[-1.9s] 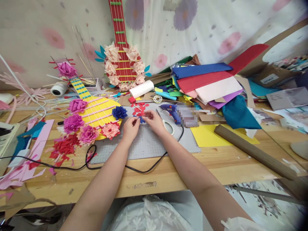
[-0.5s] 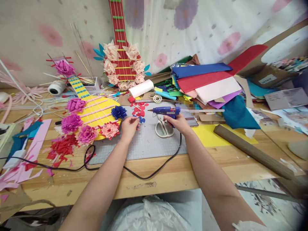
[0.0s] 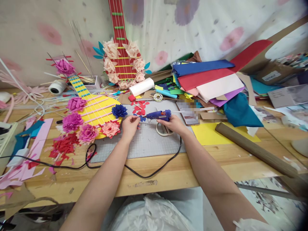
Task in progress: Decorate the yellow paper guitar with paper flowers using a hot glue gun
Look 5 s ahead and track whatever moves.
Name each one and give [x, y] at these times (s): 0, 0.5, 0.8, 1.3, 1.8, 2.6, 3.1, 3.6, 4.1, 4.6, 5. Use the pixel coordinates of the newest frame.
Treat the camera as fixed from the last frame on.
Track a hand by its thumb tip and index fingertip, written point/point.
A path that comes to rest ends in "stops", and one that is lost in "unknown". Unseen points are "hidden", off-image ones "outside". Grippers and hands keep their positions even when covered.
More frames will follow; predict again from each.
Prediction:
blue hot glue gun: [160, 116] [160, 115] [160, 115] [165, 111] [170, 105] stops
small blue paper petal: [141, 117] [141, 118] [142, 118] [144, 118] [134, 107] [107, 113] [113, 114] hidden hidden hidden hidden
left hand: [140, 118]/[139, 118] [141, 118]/[140, 118] [142, 118]/[140, 119] [143, 119]/[141, 119] [133, 108]/[130, 108] [106, 113]/[102, 110] [108, 117]/[109, 113] [113, 116]/[111, 114] [113, 115]/[111, 113] [113, 118]/[111, 113] [112, 118]/[109, 112]
right hand: [157, 120]/[157, 118] [156, 121]/[156, 118] [156, 120]/[156, 117] [160, 115]/[162, 117] [165, 109]/[172, 109] [114, 116]/[118, 103] [117, 114]/[119, 102] stops

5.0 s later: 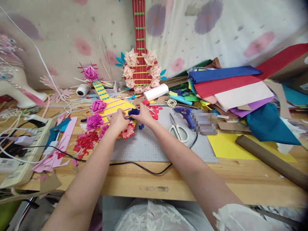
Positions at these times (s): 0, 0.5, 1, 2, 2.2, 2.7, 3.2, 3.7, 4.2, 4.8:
blue hot glue gun: [185, 112] [185, 112] [185, 112] [185, 112] [185, 112] [185, 112] [185, 112] [187, 113] [186, 109] [171, 122]
small blue paper petal: hidden hidden hidden [143, 125] [152, 121] [155, 124] stops
left hand: [128, 120]/[126, 115] [127, 120]/[126, 113] [130, 118]/[126, 110] [131, 110]/[127, 105] [147, 120]/[148, 115] [154, 128]/[153, 122] [154, 127]/[150, 122] [152, 125]/[147, 122] stops
right hand: [131, 116]/[135, 106] [131, 116]/[135, 106] [136, 116]/[140, 106] [146, 127]/[144, 120] [153, 127]/[152, 119] [159, 129]/[156, 120] [157, 128]/[156, 122] [185, 122]/[192, 121] [180, 116]/[181, 116] [168, 127]/[169, 125]

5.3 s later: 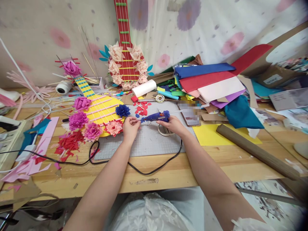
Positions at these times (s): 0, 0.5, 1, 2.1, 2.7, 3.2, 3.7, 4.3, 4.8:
blue hot glue gun: [158, 117] [158, 118] [158, 117] [169, 110] [173, 108] stops
small blue paper petal: [142, 121] [142, 120] [142, 120] [142, 120] [123, 102] [109, 105] [106, 109] [118, 113] hidden
left hand: [141, 121]/[136, 119] [141, 121]/[136, 119] [141, 121]/[136, 119] [141, 121]/[135, 119] [122, 104]/[114, 101] [109, 107]/[102, 103] [106, 110]/[99, 105] [115, 116]/[112, 109] [117, 115]/[113, 109]
right hand: [157, 122]/[157, 120] [156, 123]/[157, 121] [156, 122]/[157, 120] [165, 113]/[168, 115] [170, 112]/[177, 111] [139, 116]/[143, 111] [116, 113]/[117, 101] [120, 111]/[126, 105] [120, 111]/[126, 105]

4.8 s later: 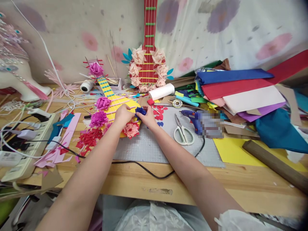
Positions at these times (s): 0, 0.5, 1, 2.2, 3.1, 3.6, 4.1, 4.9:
blue hot glue gun: [192, 116] [192, 116] [192, 116] [192, 116] [192, 116] [192, 116] [194, 116] [179, 126]
small blue paper petal: hidden hidden hidden [153, 125] [156, 123] stops
left hand: [133, 116]/[130, 110] [135, 113]/[132, 108] [132, 110]/[127, 105] [149, 133]/[153, 121] [158, 128]/[152, 123] [157, 126]/[152, 123] [157, 126]/[153, 122] [156, 126]/[150, 120]
right hand: [137, 113]/[142, 107] [137, 113]/[142, 108] [142, 111]/[146, 107] [154, 127]/[153, 123] [157, 126]/[163, 121] [160, 124]/[165, 120] [192, 124]/[198, 124] [175, 131]/[174, 129]

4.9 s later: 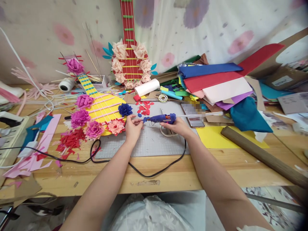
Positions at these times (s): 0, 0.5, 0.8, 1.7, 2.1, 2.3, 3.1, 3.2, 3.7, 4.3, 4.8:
blue hot glue gun: [163, 119] [162, 120] [162, 120] [162, 120] [162, 120] [167, 116] [176, 109] stops
small blue paper petal: [145, 119] [145, 120] [145, 120] [146, 119] [146, 120] [145, 120] [145, 120] [145, 119] [148, 113] [143, 110] [146, 112]
left hand: [143, 121]/[136, 117] [143, 121]/[137, 117] [144, 122]/[137, 117] [144, 121]/[137, 117] [143, 121]/[137, 117] [143, 121]/[136, 117] [144, 121]/[136, 119] [144, 120]/[136, 118] [146, 114]/[140, 114] [143, 114]/[137, 113] [117, 103]/[107, 96]
right hand: [159, 124]/[160, 123] [158, 125]/[158, 122] [158, 125]/[158, 122] [158, 125]/[158, 122] [159, 126]/[157, 123] [163, 121]/[164, 121] [171, 112]/[176, 113] [172, 114]/[179, 113] [153, 116]/[155, 116] [143, 110]/[146, 112] [145, 111]/[149, 113]

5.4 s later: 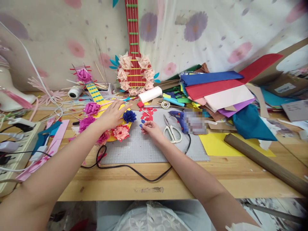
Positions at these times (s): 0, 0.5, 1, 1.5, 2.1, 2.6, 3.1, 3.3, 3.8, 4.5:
small blue paper petal: [141, 126] [137, 125] [132, 124] [131, 120] hidden hidden hidden hidden hidden hidden
left hand: [123, 119]/[132, 106] [127, 121]/[138, 110] [127, 118]/[136, 108] [127, 118]/[134, 106] [128, 123]/[136, 105] [130, 121]/[136, 103] [129, 120]/[140, 107] [128, 120]/[140, 107] [136, 106]/[138, 87] [145, 129]/[149, 117]
right hand: [140, 124]/[146, 125] [136, 124]/[143, 123] [132, 124]/[138, 121] [131, 122]/[136, 117] [132, 119]/[134, 118] [133, 119]/[137, 118] [135, 120]/[139, 116] [135, 119]/[139, 116] [156, 123]/[157, 122] [154, 126]/[149, 121]

